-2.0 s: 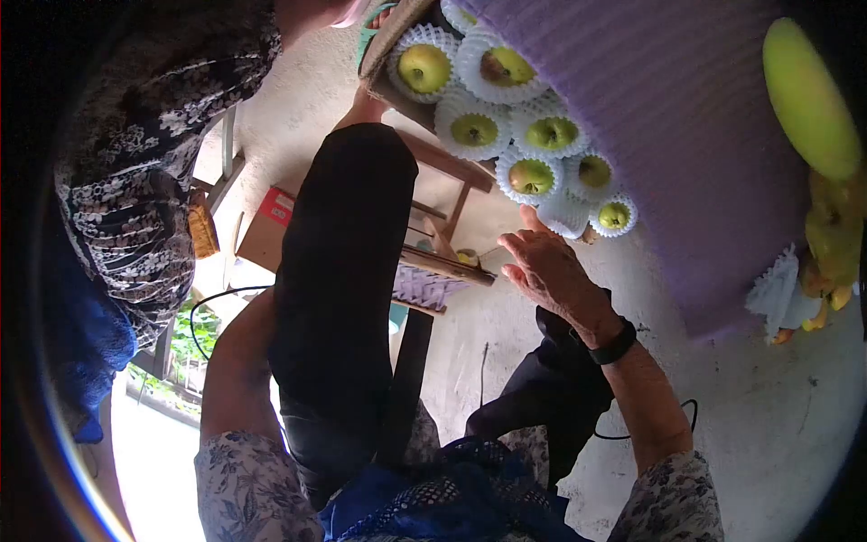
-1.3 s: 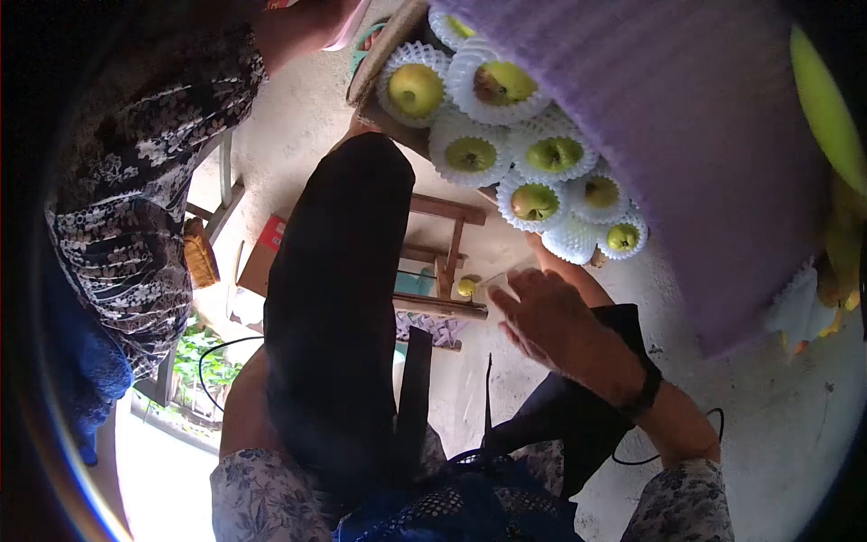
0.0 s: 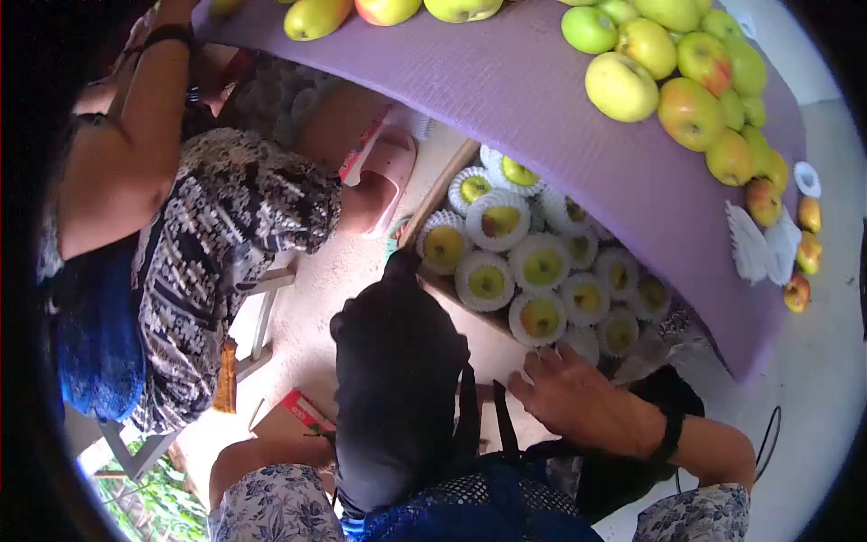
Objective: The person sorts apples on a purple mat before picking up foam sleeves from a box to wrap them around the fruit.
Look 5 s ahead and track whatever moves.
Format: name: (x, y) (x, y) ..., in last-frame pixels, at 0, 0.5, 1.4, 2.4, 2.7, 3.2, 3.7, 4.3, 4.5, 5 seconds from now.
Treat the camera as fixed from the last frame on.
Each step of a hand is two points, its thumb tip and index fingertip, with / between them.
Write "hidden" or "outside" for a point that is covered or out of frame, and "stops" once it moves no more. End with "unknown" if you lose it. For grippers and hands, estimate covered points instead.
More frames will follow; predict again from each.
cardboard box of foam sleeves: (291, 424) (291, 424) (291, 424) (291, 424) (291, 424) (290, 453) (293, 449) (289, 437) (300, 429) (298, 429)
left hand: (297, 418)/(292, 403) (291, 437)/(286, 422) unknown
right hand: (543, 399)/(527, 380) (517, 416)/(519, 408) (477, 423)/(488, 418) (388, 538)/(365, 518) outside/(326, 523) (346, 504)/(324, 482) (344, 495)/(326, 475) (352, 497)/(335, 479) (350, 501)/(332, 484) (346, 482)/(328, 462)

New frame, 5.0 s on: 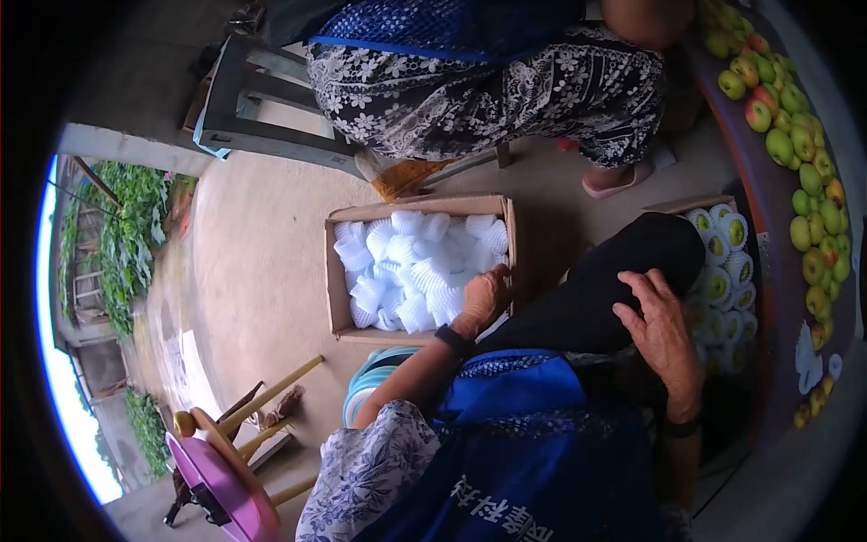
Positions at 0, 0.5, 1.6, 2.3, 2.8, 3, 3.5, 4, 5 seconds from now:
cardboard box of foam sleeves: (420, 270) (421, 268) (448, 254) (479, 244) stops
white foam net sleeve: hidden hidden hidden hidden hidden hidden hidden (514, 256) (616, 272)
left hand: (516, 286)/(505, 275) (516, 304)/(507, 295) (558, 260)/(541, 257) (517, 281)/(508, 278) (469, 294)/(466, 293) (476, 287)/(474, 288) (499, 283)/(509, 254) (500, 259)/(509, 234) (579, 253)/(587, 212)
right hand: (621, 306)/(629, 278) (623, 307)/(632, 278) (629, 305)/(639, 279) (638, 311)/(650, 286) (488, 234)/(488, 206) (498, 240)/(501, 221) (514, 225)/(515, 200) (551, 269)/(561, 225) (648, 238)/(639, 238)

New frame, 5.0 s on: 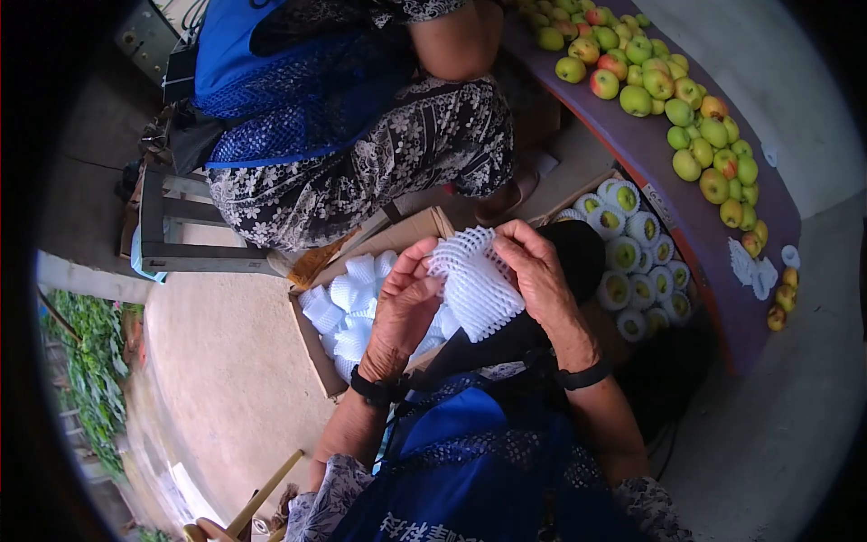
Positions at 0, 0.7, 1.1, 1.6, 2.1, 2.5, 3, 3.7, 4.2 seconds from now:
white foam net sleeve: (475, 282) (472, 281) (450, 264) (431, 281) (432, 263) (477, 256) (478, 258) (492, 244) (494, 277)
left hand: (434, 278)/(434, 243) (419, 297)/(422, 215) (441, 292)/(438, 262) (440, 316)/(428, 276) (436, 284)/(434, 265) (390, 285)/(395, 288) (404, 300)/(422, 283) (399, 266)/(399, 265) (394, 271)/(400, 270)
right hand: (493, 243)/(488, 246) (481, 248)/(481, 224) (473, 260)/(463, 237) (451, 286)/(449, 268) (456, 281)/(463, 269) (482, 252)/(477, 232) (484, 252)/(477, 237) (499, 236)/(483, 222) (497, 262)/(472, 244)

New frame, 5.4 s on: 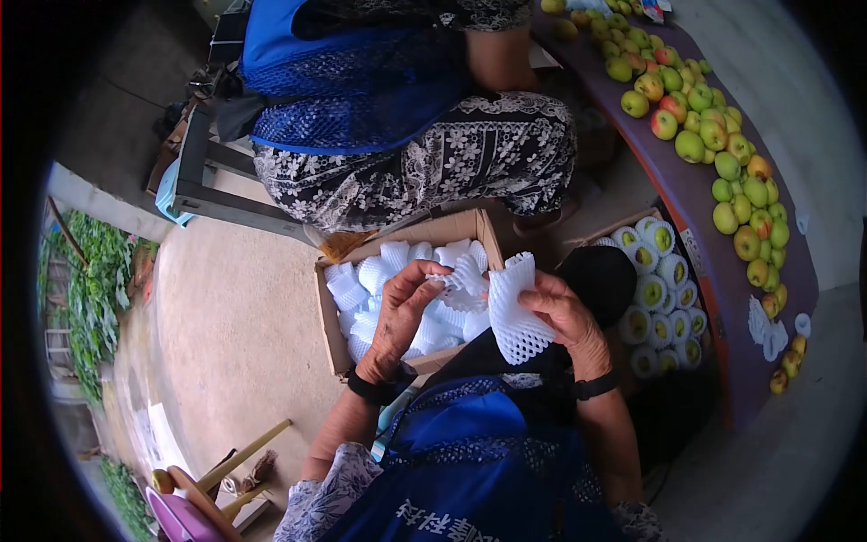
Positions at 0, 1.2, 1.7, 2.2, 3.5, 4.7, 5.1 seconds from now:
white foam net sleeve: (516, 309) (504, 318) (507, 313) (495, 349) (486, 333) (513, 302) (540, 290)
white foam net sleeve: (462, 283) (458, 281) (459, 262) (453, 302) (457, 296) (453, 314) (425, 275)
left hand: (439, 284)/(447, 273) (442, 278)/(451, 276) (434, 267)/(441, 256) (441, 302)/(445, 290) (443, 308)/(458, 298) (450, 335)/(466, 294) (427, 295)/(433, 263)
right hand: (522, 295)/(498, 275) (509, 306)/(491, 266) (511, 307)/(499, 279) (496, 347)/(497, 328) (495, 322)/(489, 297) (519, 290)/(508, 265) (550, 277)/(540, 249)

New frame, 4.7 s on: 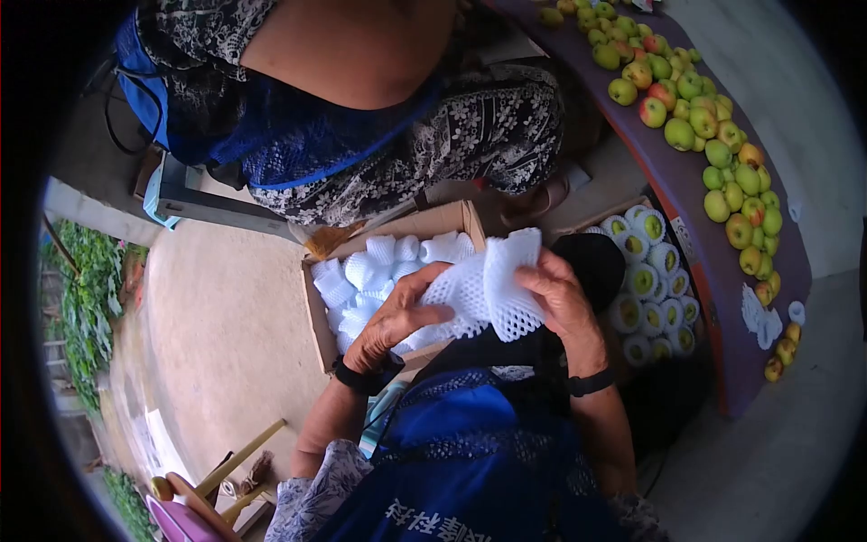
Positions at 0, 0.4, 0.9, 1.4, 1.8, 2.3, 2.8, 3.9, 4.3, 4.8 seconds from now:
white foam net sleeve: (513, 285) (540, 272) (477, 319) (475, 316) (479, 310) (473, 300) (488, 284) (516, 265) (538, 248) (530, 250)
white foam net sleeve: (454, 298) (425, 259) (443, 266) (433, 267) (412, 253) (436, 244) (457, 257) (473, 263) (503, 263) (497, 264)
left hand: (452, 319)/(467, 277) (428, 279)/(432, 248) (440, 284)/(438, 259) (431, 288)/(433, 244) (413, 263)/(425, 236) (432, 259)/(432, 242) (465, 278)/(465, 257) (444, 282)/(440, 246) (395, 260)/(398, 246) (399, 322)/(404, 306)
right hand: (519, 272)/(507, 248) (549, 259)/(538, 232) (478, 312)/(474, 287) (481, 299)/(475, 286) (484, 299)/(477, 279) (486, 284)/(480, 266) (491, 269)/(487, 252) (530, 260)/(523, 229) (549, 242)/(556, 215) (540, 240)/(538, 220)

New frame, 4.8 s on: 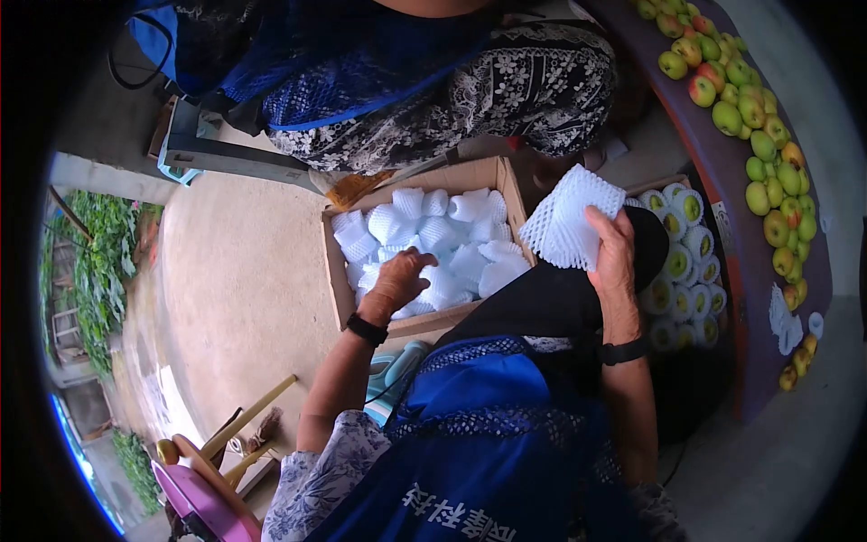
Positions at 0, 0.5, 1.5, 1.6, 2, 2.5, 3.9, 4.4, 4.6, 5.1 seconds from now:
white foam net sleeve: (578, 218) (576, 230) (544, 288) (550, 292) (569, 296) (572, 294) (576, 244) (562, 256) (561, 254) (558, 250)
white foam net sleeve: (540, 230) (538, 246) (518, 313) (522, 320) (549, 337) (561, 339) (541, 275) (528, 289) (526, 287) (522, 273)
white foam net sleeve: (433, 286) (431, 263) (491, 247) (493, 254) (507, 284) (521, 289) (510, 198) (501, 201) (495, 194) (481, 193)
left hand: (424, 283)/(431, 267) (431, 258)/(430, 243) (464, 232)/(503, 224) (464, 250)/(502, 248) (469, 244)/(509, 224) (505, 261)/(537, 243) (484, 244)/(458, 192) (480, 235)/(476, 210) (454, 214)/(455, 189) (468, 190)/(474, 186)
right hand: (590, 209)/(588, 187) (587, 220)/(576, 197) (551, 274)/(532, 244) (555, 281)/(535, 248) (572, 279)/(547, 252) (574, 272)/(549, 253) (600, 227)/(572, 209) (583, 239)/(558, 222) (583, 237)/(558, 217) (568, 238)/(556, 215)

